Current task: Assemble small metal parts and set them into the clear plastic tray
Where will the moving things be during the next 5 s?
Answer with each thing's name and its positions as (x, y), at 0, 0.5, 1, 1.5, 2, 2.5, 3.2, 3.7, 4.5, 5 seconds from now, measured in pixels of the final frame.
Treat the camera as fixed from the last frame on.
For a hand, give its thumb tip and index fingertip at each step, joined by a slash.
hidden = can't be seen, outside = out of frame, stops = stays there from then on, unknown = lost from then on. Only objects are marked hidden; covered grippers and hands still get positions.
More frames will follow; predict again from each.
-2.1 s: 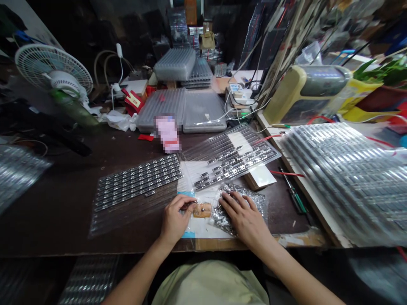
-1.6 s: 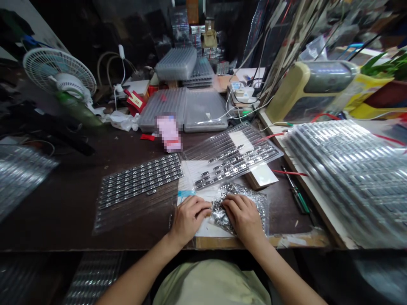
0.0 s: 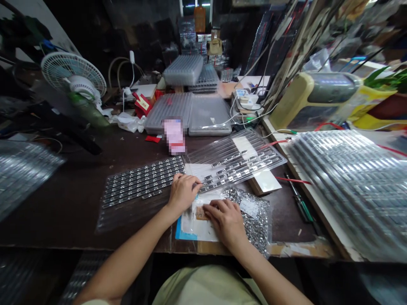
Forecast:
small dark metal clasp: (198, 185) (191, 206) (205, 213) (200, 207) (195, 203) (211, 210) (214, 212) (156, 191) hidden hidden
small dark metal clasp: hidden hidden hidden hidden hidden hidden hidden hidden (191, 201) (205, 213)
left hand: (201, 184)/(201, 185) (194, 207)/(196, 203) (206, 212)/(209, 209) (200, 206)/(203, 206) (196, 203)/(199, 202) (210, 210)/(212, 208) (213, 214)/(216, 212) (164, 188)/(166, 187) (194, 203)/(198, 199) (206, 213)/(210, 210)
right hand: (210, 211)/(205, 205) (227, 214)/(222, 213) (227, 212)/(222, 213) (212, 211)/(212, 212) (220, 218)/(209, 208) (225, 213)/(220, 212) (225, 212)/(221, 210) (204, 212)/(203, 212) (227, 214)/(223, 212) (230, 210)/(224, 208)

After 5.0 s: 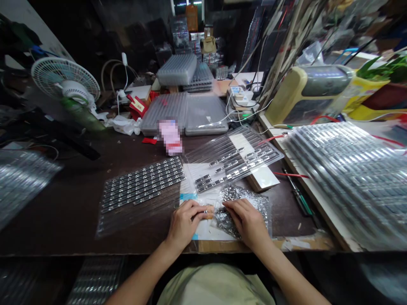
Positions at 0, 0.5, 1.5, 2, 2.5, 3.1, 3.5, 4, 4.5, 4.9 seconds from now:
small dark metal clasp: (204, 212) (204, 211) (196, 203) (214, 211) (213, 211) (156, 193) hidden hidden hidden hidden
small dark metal clasp: hidden hidden hidden hidden hidden hidden (195, 180) (188, 201) (202, 211) (203, 212)
left hand: (205, 212)/(209, 209) (202, 209)/(206, 208) (199, 203)/(201, 201) (214, 212)/(217, 209) (214, 213)/(217, 211) (162, 189)/(163, 188) (199, 179)/(198, 181) (192, 202)/(194, 197) (203, 212)/(207, 208) (204, 211)/(208, 210)
right hand: (228, 207)/(223, 206) (214, 209)/(215, 211) (230, 214)/(224, 210) (229, 206)/(223, 202) (227, 206)/(225, 206) (204, 210)/(204, 211) (208, 211)/(204, 206) (231, 213)/(224, 207) (229, 204)/(224, 201) (228, 205)/(223, 205)

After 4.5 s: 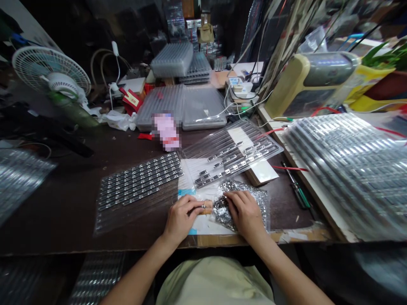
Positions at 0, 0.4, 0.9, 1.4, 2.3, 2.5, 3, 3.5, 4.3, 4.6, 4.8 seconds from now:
small dark metal clasp: (201, 207) (202, 207) (192, 199) (193, 198) (211, 206) (186, 192) hidden hidden hidden hidden hidden
small dark metal clasp: hidden hidden hidden hidden hidden hidden hidden (192, 173) (201, 208) (200, 206) (199, 204)
left hand: (202, 207)/(205, 203) (203, 207)/(206, 205) (194, 198)/(196, 196) (194, 198)/(197, 196) (212, 208)/(215, 206) (191, 190)/(194, 188) (179, 181)/(181, 181) (194, 176)/(197, 172) (203, 207)/(207, 203) (201, 206)/(204, 202) (199, 204)/(202, 201)
right hand: (228, 199)/(223, 196) (227, 200)/(222, 200) (204, 206)/(201, 203) (228, 205)/(222, 201) (228, 200)/(223, 198) (217, 204)/(216, 205) (203, 207)/(200, 204) (231, 210)/(221, 204) (221, 201)/(219, 197) (235, 210)/(232, 200) (237, 212)/(232, 201)

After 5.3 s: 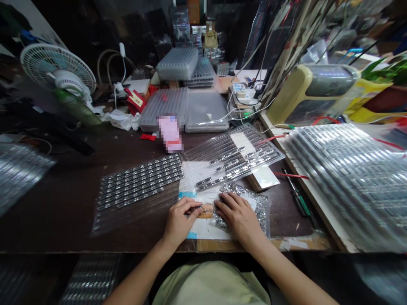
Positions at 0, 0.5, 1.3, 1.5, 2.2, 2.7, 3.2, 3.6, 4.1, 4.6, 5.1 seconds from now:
small dark metal clasp: (198, 208) (204, 209) (194, 203) (194, 203) (203, 211) (190, 201) (213, 208) (213, 209) (178, 185) (150, 194) hidden
left hand: (200, 207)/(203, 205) (205, 209)/(207, 206) (197, 203)/(199, 202) (198, 204)/(200, 202) (204, 210)/(208, 208) (192, 202)/(195, 200) (212, 209)/(214, 206) (212, 211)/(215, 208) (184, 187)/(185, 184) (155, 190)/(157, 189) (195, 182)/(195, 181)
right hand: (220, 208)/(216, 201) (224, 203)/(222, 204) (229, 204)/(220, 199) (228, 204)/(220, 199) (228, 205)/(221, 203) (203, 209)/(200, 208) (225, 206)/(221, 204) (227, 204)/(223, 203) (225, 207)/(217, 204) (205, 209)/(204, 210) (203, 210)/(201, 209)

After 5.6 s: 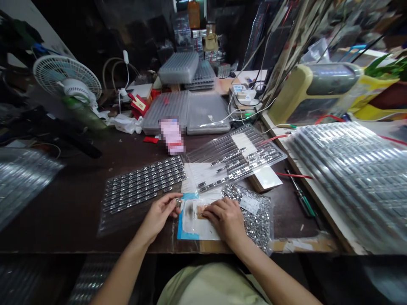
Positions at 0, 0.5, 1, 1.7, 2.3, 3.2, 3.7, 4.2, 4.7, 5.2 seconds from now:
small dark metal clasp: (179, 201) (194, 206) (204, 211) (199, 206) (196, 203) (215, 211) (182, 186) hidden hidden hidden
small dark metal clasp: (202, 185) (202, 185) (202, 185) (202, 185) (202, 185) (202, 185) (202, 185) (202, 185) (182, 191) (199, 206)
left hand: (179, 197)/(182, 194) (197, 207)/(200, 203) (205, 212)/(208, 208) (201, 206)/(204, 205) (198, 203)/(200, 202) (214, 212)/(217, 209) (189, 188)/(190, 186) (188, 185)/(190, 184) (183, 189)/(186, 185) (200, 207)/(203, 204)
right hand: (204, 210)/(206, 212) (231, 210)/(222, 205) (229, 204)/(225, 205) (210, 209)/(209, 210) (215, 210)/(208, 202) (229, 206)/(226, 204) (230, 207)/(225, 205) (208, 210)/(207, 212) (219, 210)/(211, 201) (229, 205)/(225, 204)

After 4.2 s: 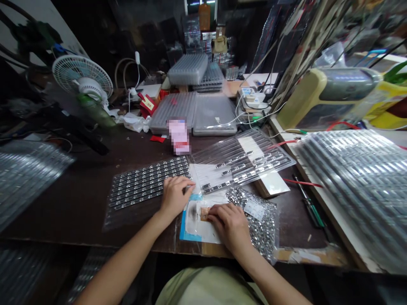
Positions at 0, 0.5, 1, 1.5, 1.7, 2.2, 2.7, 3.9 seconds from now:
small dark metal clasp: (206, 186) (187, 192) (202, 208) (209, 214) (210, 214) (198, 205) (196, 203) (196, 200)
left hand: (192, 186)/(194, 186) (187, 190)/(190, 186) (204, 209)/(207, 207) (210, 214)/(214, 212) (209, 214)/(213, 212) (202, 206)/(204, 205) (198, 204)/(200, 201) (202, 197)/(204, 195)
right hand: (211, 213)/(211, 214) (223, 213)/(215, 203) (233, 209)/(229, 208) (238, 208)/(229, 203) (237, 207)/(231, 206) (215, 213)/(215, 213) (234, 218)/(223, 209) (234, 211)/(228, 210)

